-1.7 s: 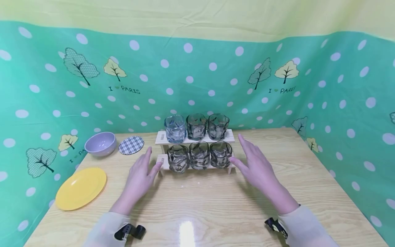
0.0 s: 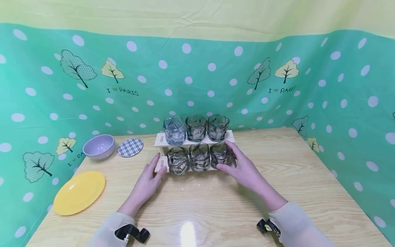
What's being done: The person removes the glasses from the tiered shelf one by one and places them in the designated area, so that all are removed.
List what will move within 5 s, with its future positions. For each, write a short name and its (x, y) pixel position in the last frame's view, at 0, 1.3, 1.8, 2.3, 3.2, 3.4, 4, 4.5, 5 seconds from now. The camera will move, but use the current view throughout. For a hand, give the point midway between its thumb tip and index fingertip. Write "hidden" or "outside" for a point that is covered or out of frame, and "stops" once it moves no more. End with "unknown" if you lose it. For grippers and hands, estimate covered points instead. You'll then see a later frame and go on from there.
smoky gray glass: (220, 155) (222, 157) (231, 157) (247, 150) (259, 139) (257, 138) (250, 140) (246, 141) (246, 141)
right hand: (219, 153) (220, 157) (229, 155) (246, 148) (257, 134) (255, 134) (248, 137) (245, 138) (244, 138)

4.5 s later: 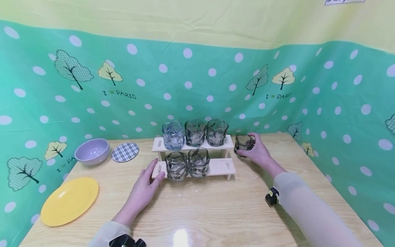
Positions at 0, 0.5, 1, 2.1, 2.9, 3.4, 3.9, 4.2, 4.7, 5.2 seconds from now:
right hand: (243, 143) (242, 143) (244, 142) (240, 145) (215, 154) (204, 158) (200, 158) (199, 159) stops

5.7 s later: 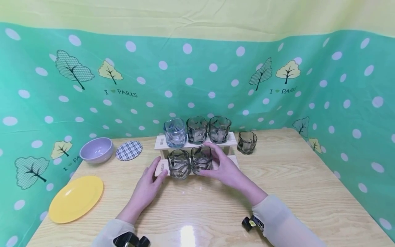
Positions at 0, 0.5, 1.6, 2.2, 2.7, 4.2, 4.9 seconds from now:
smoky gray glass: (202, 160) (203, 160) (213, 162) (236, 159) (253, 154) (273, 146) (268, 144)
right hand: (199, 158) (200, 160) (211, 163) (235, 157) (253, 151) (274, 142) (269, 141)

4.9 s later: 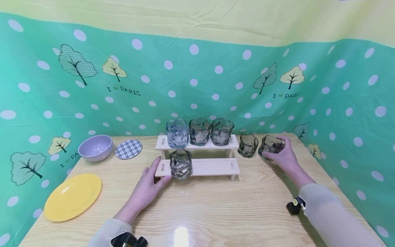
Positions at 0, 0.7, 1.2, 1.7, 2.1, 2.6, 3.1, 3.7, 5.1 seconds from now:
right hand: (271, 145) (269, 143) (269, 143) (272, 141) (267, 137) (257, 139) (246, 144) (224, 151) (183, 161)

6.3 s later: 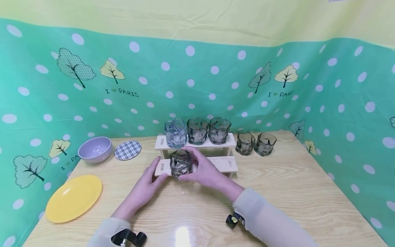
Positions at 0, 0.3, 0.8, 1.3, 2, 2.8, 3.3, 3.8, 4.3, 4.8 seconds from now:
smoky gray glass: (181, 164) (184, 165) (198, 163) (212, 159) (236, 153) (259, 144) (276, 142) (288, 140) (295, 138) (292, 141)
right hand: (177, 164) (180, 165) (194, 164) (210, 159) (234, 152) (259, 141) (275, 139) (290, 137) (297, 134) (295, 137)

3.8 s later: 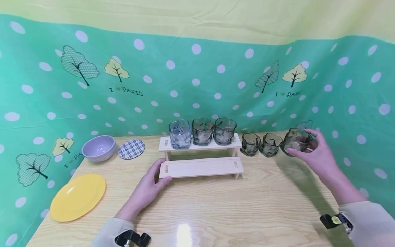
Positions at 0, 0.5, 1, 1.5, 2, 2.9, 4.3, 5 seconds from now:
right hand: (297, 138) (304, 136) (302, 139) (298, 143) (295, 143) (293, 143) (264, 129) (238, 128)

